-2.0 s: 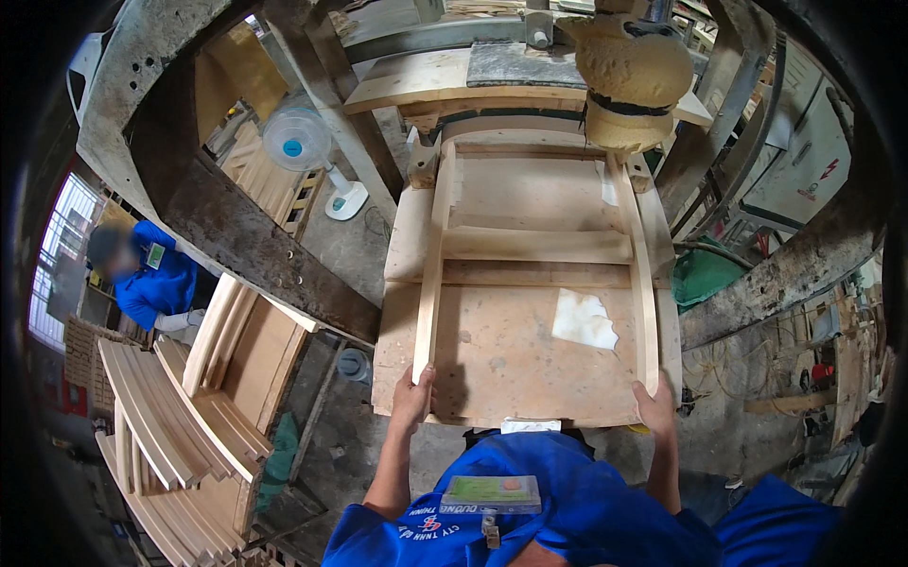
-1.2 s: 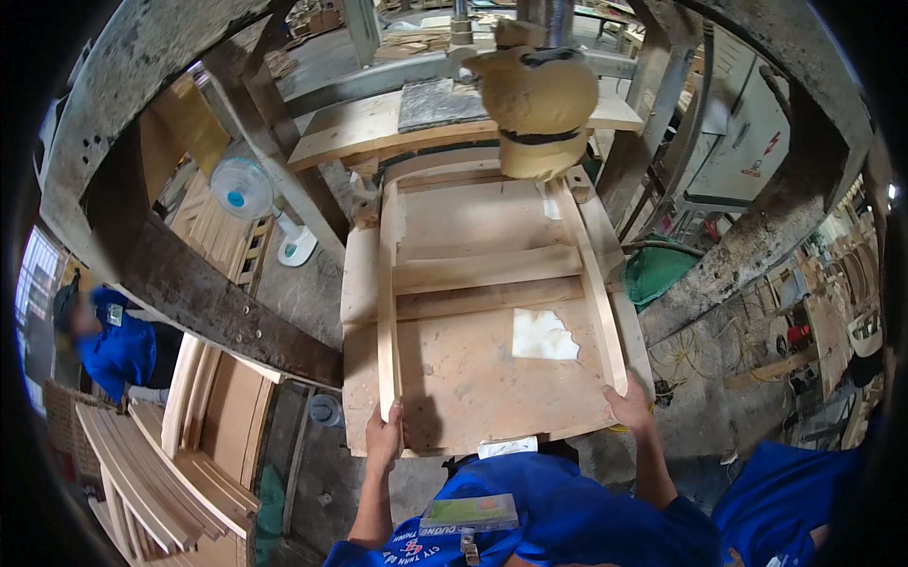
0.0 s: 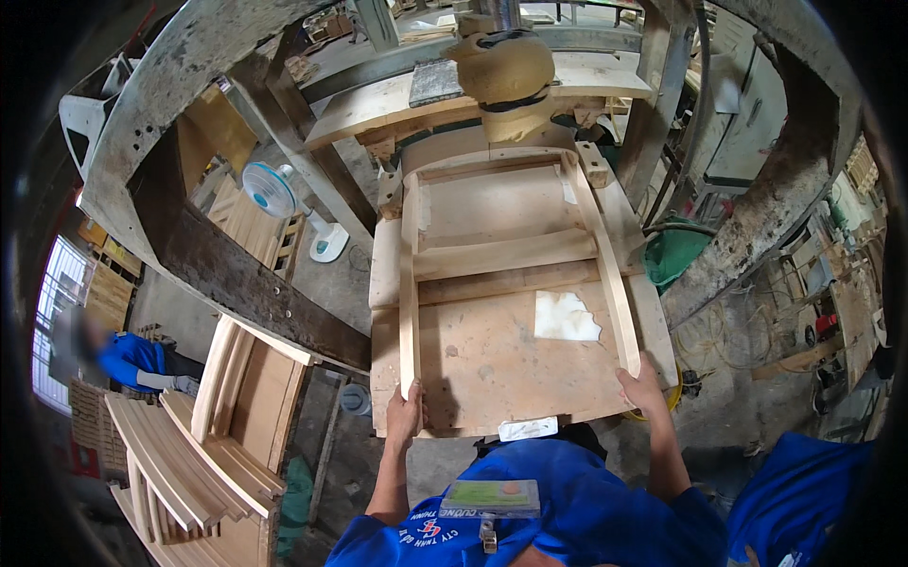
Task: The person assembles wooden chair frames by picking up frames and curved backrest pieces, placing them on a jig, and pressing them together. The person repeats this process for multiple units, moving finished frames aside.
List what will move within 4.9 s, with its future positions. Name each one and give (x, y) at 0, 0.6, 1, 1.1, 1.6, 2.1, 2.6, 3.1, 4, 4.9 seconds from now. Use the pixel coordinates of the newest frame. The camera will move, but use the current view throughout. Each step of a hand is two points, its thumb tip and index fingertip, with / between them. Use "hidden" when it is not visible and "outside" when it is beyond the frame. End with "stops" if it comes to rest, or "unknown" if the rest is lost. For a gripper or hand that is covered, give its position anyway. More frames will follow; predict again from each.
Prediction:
left hand: (416, 381)/(420, 390) (414, 381)/(417, 390) (415, 382)/(416, 391) (415, 383)/(417, 391) (416, 382)/(420, 389) (417, 382)/(421, 391) (417, 381)/(421, 389) (415, 381)/(419, 391) (392, 379)/(422, 397) (396, 385)/(419, 400)
right hand: (619, 371)/(628, 356) (619, 375)/(629, 361) (621, 374)/(627, 363) (621, 374)/(627, 363) (622, 373)/(627, 362) (619, 374)/(626, 363) (619, 373)/(625, 362) (629, 361)/(619, 370) stops

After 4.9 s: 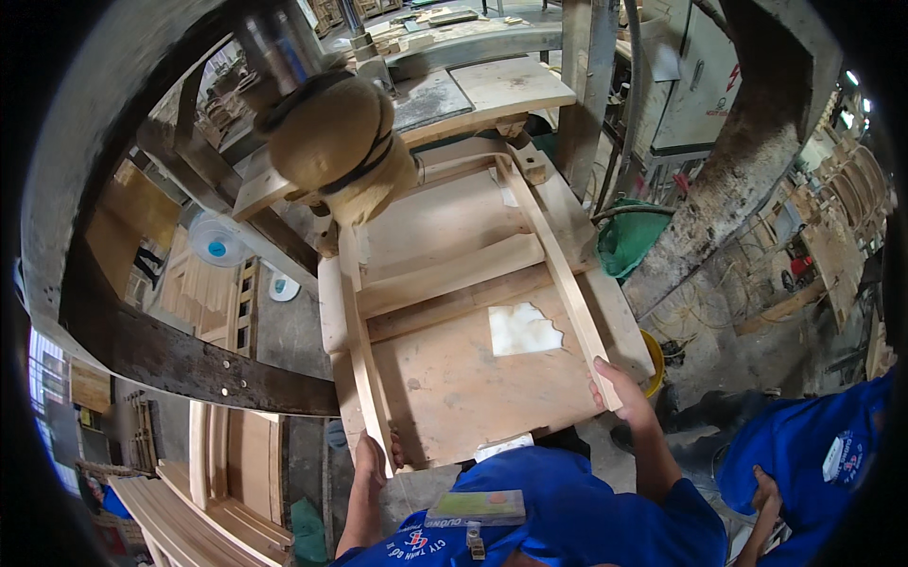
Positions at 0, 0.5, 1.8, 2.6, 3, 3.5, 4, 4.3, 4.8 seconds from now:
wooden chair frame with curved backrest: (451, 274) (449, 275) (460, 313) (474, 340) (472, 342) (477, 343) (491, 376) (510, 420) (512, 487)
left hand: (367, 425)/(393, 436) (366, 421)/(395, 430) (372, 469)/(404, 474) (391, 486)/(402, 502) (374, 379)/(366, 379) (381, 347)/(371, 358) (388, 374)/(379, 383) (397, 427)/(390, 425) (386, 469)/(385, 464)
right hand: (598, 359)/(591, 375) (596, 357)/(589, 373) (625, 402)/(611, 415) (613, 440)/(617, 443) (598, 361)/(603, 351) (584, 348)/(598, 328) (600, 396)/(603, 374) (620, 443)/(628, 421) (610, 506)/(626, 495)

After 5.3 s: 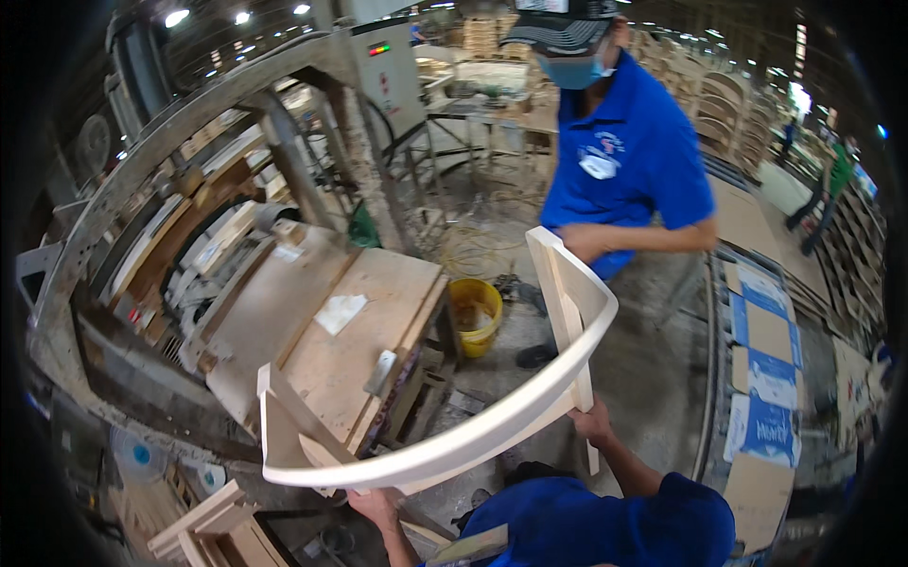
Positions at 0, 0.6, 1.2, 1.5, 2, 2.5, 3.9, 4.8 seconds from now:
wooden chair frame with curved backrest: (482, 442) (545, 466) (625, 446) (677, 426) (798, 337) (819, 256) (759, 221) (744, 226)
left hand: (368, 471)/(357, 465) (428, 442)/(428, 454) (547, 375)/(535, 372) (625, 346)/(614, 352) (741, 257)/(731, 263) (757, 214)/(754, 235) (655, 233)/(641, 235) (678, 252)/(666, 262)
right hand: (567, 407)/(574, 391) (626, 456)/(630, 444) (682, 491)/(686, 486) (716, 490)/(720, 487) (846, 411)/(859, 408) (818, 248)/(821, 251) (764, 217)/(766, 222) (747, 221)/(742, 226)

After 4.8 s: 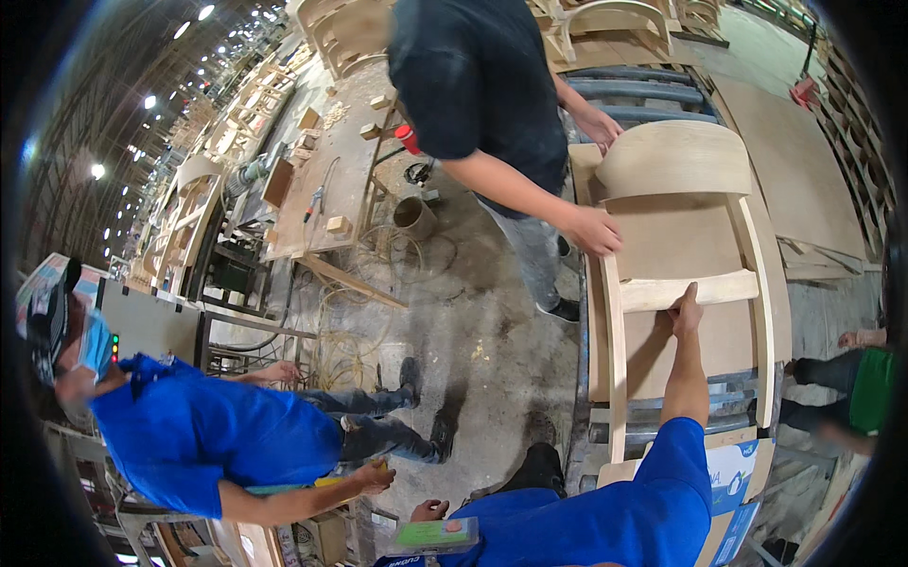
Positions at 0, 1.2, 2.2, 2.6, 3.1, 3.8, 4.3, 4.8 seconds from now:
left hand: (453, 497)/(443, 501) (408, 556)/(421, 557) outside outside outside outside outside outside
right hand: (693, 277)/(681, 292) (495, 477)/(502, 479) (376, 531)/(382, 528) (332, 565)/(334, 564) outside outside outside outside

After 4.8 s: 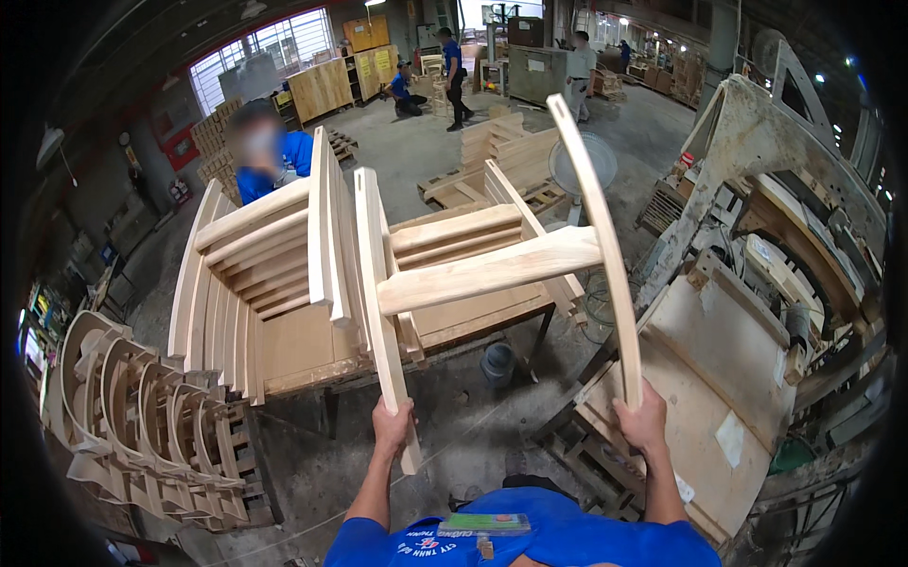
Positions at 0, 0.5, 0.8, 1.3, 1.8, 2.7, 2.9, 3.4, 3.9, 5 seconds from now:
H-shaped wooden chair frame: (490, 271) (561, 451) (591, 498) (688, 493) (700, 471) (706, 465) (713, 472) (719, 501) (720, 526) (724, 554)
left hand: (412, 400)/(408, 398) (438, 448)/(436, 444) (466, 480)/(463, 472) (590, 473)/(579, 475) (609, 449)/(600, 450) (662, 433)/(659, 411) (683, 441)/(678, 432) (670, 430)/(666, 420) (696, 466)/(707, 452) (699, 519)/(709, 513)
right hand: (617, 406)/(632, 380) (629, 510)/(645, 506) (630, 555)/(641, 554) (686, 551)/(686, 554) (695, 533)/(695, 534) (689, 540)/(696, 546) (691, 541)/(696, 548) outside outside outside

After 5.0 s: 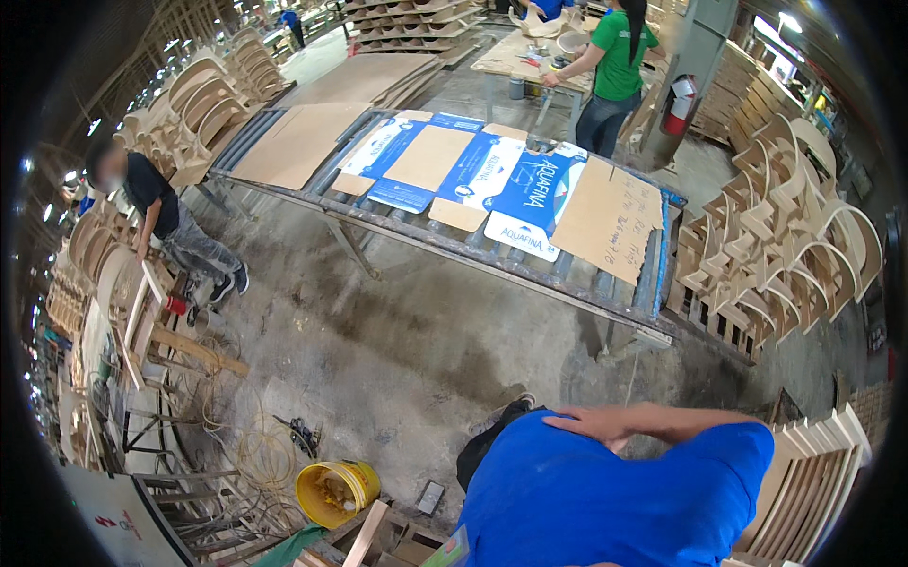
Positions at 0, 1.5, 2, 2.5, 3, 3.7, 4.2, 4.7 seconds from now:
right hand: (591, 461)/(542, 423) (573, 459)/(521, 441) (574, 453)/(519, 439) (567, 449)/(519, 438) stops

